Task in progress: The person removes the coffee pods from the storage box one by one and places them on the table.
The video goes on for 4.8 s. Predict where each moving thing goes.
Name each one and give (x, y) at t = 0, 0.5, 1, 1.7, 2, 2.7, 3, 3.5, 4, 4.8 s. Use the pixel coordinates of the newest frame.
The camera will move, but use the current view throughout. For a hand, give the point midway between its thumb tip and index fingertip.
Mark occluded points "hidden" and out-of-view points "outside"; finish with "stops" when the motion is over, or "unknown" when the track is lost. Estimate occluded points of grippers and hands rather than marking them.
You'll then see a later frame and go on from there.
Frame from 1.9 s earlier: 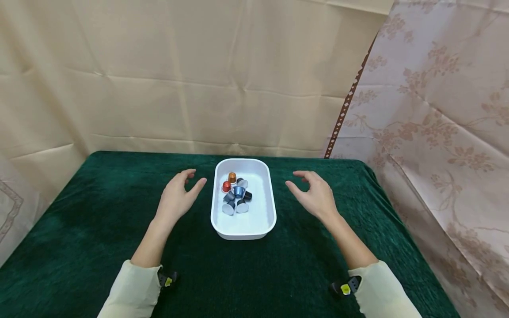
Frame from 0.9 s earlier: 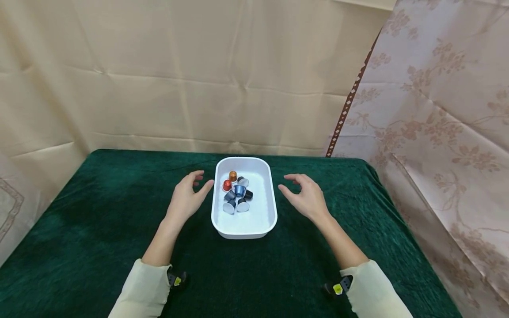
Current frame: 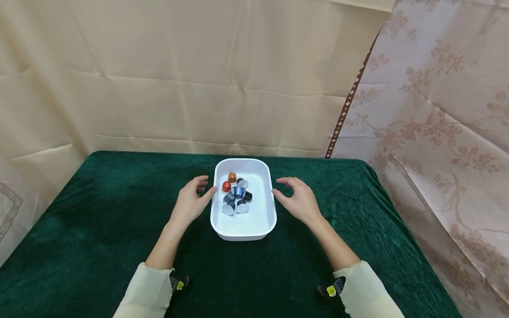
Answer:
left hand: (213, 182) (215, 183) (216, 185) (216, 187) (216, 188) (217, 191) stops
right hand: (276, 186) (272, 187) (266, 188) (257, 191) (253, 191) (246, 195) stops

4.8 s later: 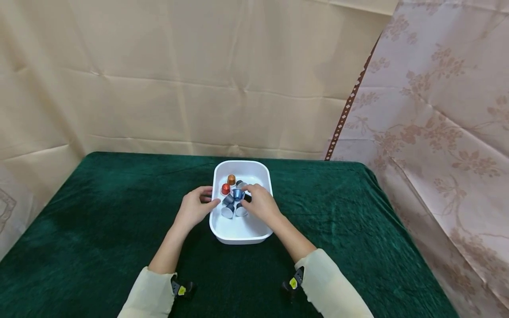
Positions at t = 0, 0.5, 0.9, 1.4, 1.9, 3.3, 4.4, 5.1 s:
black coffee pod: (247, 198) (247, 198) (247, 198) (246, 198) (246, 199) (249, 196) (261, 193) (268, 191)
right hand: (242, 196) (240, 196) (241, 195) (242, 196) (243, 200) (245, 197) (256, 193) (264, 191)

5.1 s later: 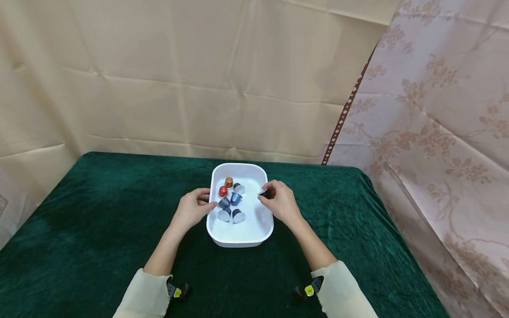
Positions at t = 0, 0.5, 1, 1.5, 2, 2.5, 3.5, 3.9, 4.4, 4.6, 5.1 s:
black coffee pod: (266, 193) (271, 193) (275, 193) (279, 192) (281, 194) (284, 195) (286, 198) stops
right hand: (262, 194) (266, 192) (270, 191) (274, 191) (276, 193) (279, 194) (281, 197) stops

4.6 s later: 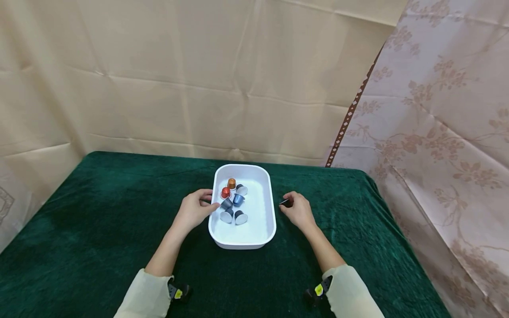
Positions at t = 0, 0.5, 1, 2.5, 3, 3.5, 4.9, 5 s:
right hand: (283, 202) (283, 201) (283, 201) (287, 195) (285, 193) (282, 193) (277, 193) (276, 194)

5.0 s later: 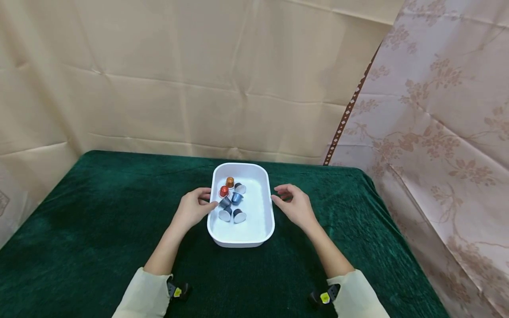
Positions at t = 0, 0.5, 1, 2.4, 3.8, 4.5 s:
right hand: (275, 192) (272, 194) (270, 194) (258, 199) (242, 210) (236, 213)

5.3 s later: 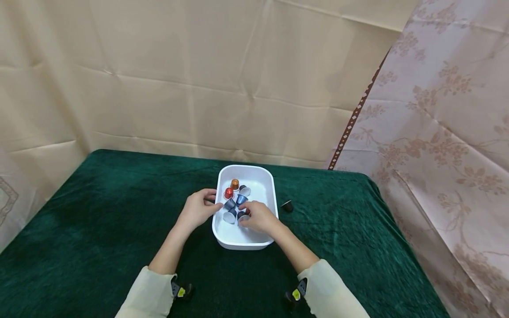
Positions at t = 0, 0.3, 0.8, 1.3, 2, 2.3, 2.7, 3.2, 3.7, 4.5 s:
dark coffee pod with silver lid: (243, 217) (244, 217) (244, 216) (246, 213) (250, 208) (251, 206) (254, 205) (257, 203) (261, 202) (266, 200)
right hand: (239, 217) (239, 218) (239, 216) (241, 213) (246, 206) (248, 205) (250, 204) (254, 203) (257, 201) (262, 200)

